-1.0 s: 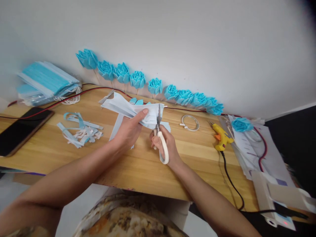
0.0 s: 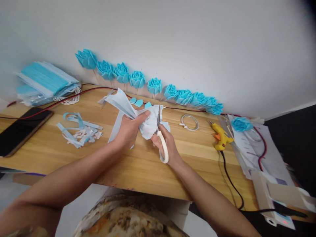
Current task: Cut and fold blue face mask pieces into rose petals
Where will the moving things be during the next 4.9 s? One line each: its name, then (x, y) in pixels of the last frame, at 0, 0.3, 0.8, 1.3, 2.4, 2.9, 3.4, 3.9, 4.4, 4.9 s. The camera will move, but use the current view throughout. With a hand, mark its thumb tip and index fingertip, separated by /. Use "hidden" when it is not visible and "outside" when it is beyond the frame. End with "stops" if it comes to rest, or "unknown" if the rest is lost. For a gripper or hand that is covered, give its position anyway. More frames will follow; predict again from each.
pale pleated face mask piece: (136, 113) (137, 114) (137, 113) (137, 113) (136, 112) (139, 115) (139, 116) (137, 110) (128, 101) (151, 113)
white-handled scissors: (160, 132) (161, 132) (161, 132) (161, 132) (160, 132) (162, 131) (163, 131) (162, 129) (180, 124) (175, 125)
left hand: (152, 112)/(149, 112) (153, 113)/(150, 114) (153, 112)/(149, 116) (153, 111)/(148, 113) (151, 110)/(147, 113) (154, 116)/(149, 120) (155, 115)/(151, 121) (152, 112)/(149, 115) (144, 103)/(139, 102) (159, 120)/(155, 119)
right hand: (150, 135)/(153, 135) (152, 134)/(152, 134) (152, 134)/(154, 135) (151, 133)/(154, 138) (152, 135)/(152, 136) (154, 131)/(155, 135) (153, 131)/(156, 137) (155, 131)/(154, 134) (171, 129)/(167, 120) (159, 129)/(165, 119)

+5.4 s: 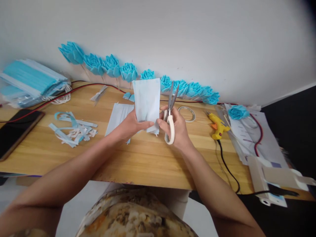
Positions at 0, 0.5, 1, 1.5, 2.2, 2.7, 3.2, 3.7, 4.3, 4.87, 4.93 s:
pale pleated face mask piece: (147, 103) (149, 99) (152, 103) (154, 125) (154, 129) (163, 120) (157, 122) (156, 120) (151, 109) (150, 112) (150, 112)
white-handled scissors: (169, 116) (174, 113) (178, 110) (178, 112) (180, 110) (195, 106) (184, 108) (180, 109) (174, 112) stops
left hand: (157, 123)/(156, 112) (140, 100)/(141, 102) (139, 100)/(140, 105) (154, 114)/(150, 113) (156, 123)/(153, 121) (156, 125)/(155, 122) (155, 124)/(153, 124) (155, 122)/(153, 123) (148, 111)/(150, 106) (149, 112)/(146, 106) (148, 112)/(146, 106)
right hand: (154, 120)/(161, 110) (157, 117)/(165, 108) (165, 111)/(168, 104) (162, 114)/(167, 108) (165, 112)/(169, 103) (182, 104)/(185, 98) (171, 108)/(173, 102) (167, 109)/(171, 102) (162, 113)/(165, 106) (161, 116)/(164, 107) (161, 116)/(163, 107)

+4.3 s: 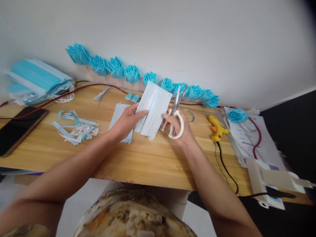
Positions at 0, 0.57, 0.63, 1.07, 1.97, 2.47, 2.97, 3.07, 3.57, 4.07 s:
pale pleated face mask piece: (153, 110) (152, 112) (152, 112) (153, 115) (151, 111) (152, 115) (154, 116) stops
white-handled scissors: (175, 113) (175, 113) (175, 113) (173, 113) (190, 129) stops
left hand: (150, 111)/(152, 107) (150, 112)/(148, 107) (150, 112)/(148, 107) (152, 115)/(151, 110) (153, 114)/(150, 108) (153, 114)/(151, 109) (152, 115)/(152, 111) (152, 116)/(152, 112) (150, 109)/(149, 114) (148, 107)/(148, 113)
right hand: (163, 113)/(166, 107) (162, 116)/(165, 108) (162, 116)/(165, 108) (159, 117)/(162, 108) (187, 127)/(191, 119) (157, 114)/(157, 113) (161, 114)/(161, 115) (160, 116)/(158, 113) stops

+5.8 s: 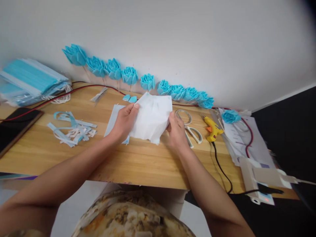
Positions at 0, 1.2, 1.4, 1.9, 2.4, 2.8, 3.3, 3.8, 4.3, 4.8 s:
pale pleated face mask piece: (151, 118) (160, 131) (165, 131) (159, 132) (141, 102) (140, 102) (131, 96) (131, 96) (129, 97) (131, 95)
white-handled scissors: (188, 129) (188, 129) (188, 129) (188, 129) (188, 129) (188, 129) (188, 129) (191, 131) (173, 136) (157, 127)
left hand: (141, 104)/(138, 115) (157, 131)/(154, 133) (156, 134)/(154, 135) (160, 141)/(157, 137) (148, 108)/(147, 106) (151, 115)/(149, 107) (144, 106)/(139, 102) (144, 107)/(140, 101) (141, 104)/(138, 97) (144, 107)/(138, 98)
right hand: (171, 112)/(167, 124) (176, 111)/(174, 115) (181, 109)/(178, 114) (172, 112)/(171, 119) (161, 117)/(154, 111) (153, 125)/(150, 115) (168, 124)/(163, 118) (188, 135)/(191, 126) (180, 144)/(160, 137) (158, 130)/(149, 126)

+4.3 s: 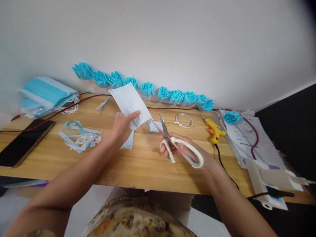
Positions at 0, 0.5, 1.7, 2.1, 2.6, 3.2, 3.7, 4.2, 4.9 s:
white-handled scissors: (170, 140) (156, 132) (159, 131) (158, 132) (158, 131) (157, 132) (158, 133) (156, 133) (155, 130)
left hand: (142, 111)/(139, 105) (145, 113)/(139, 105) (147, 114)/(141, 108) stops
right hand: (179, 147)/(161, 141) (157, 134)/(150, 131) (160, 138)/(154, 133) (159, 138)/(154, 132) (159, 139)/(154, 133) (155, 137)/(154, 133) (154, 138)/(154, 133) (154, 139)/(153, 134) (151, 135)/(158, 112)

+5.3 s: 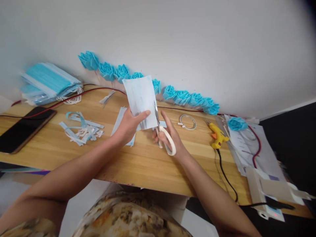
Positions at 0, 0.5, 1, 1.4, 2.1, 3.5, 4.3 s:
pale pleated face mask piece: (141, 102) (143, 104) (143, 104) (143, 104) (143, 104) (145, 113) (146, 114)
left hand: (150, 111)/(147, 105) (152, 114)/(145, 102) (153, 114)/(145, 102) (152, 114)/(146, 103) (153, 114)/(145, 101) (154, 115)/(147, 107) (155, 117)/(147, 109)
right hand: (156, 132)/(162, 109) (158, 133)/(163, 112) (158, 132)/(163, 112) (158, 132)/(164, 113) (156, 133)/(164, 113) (157, 134)/(158, 115) (158, 135)/(159, 114)

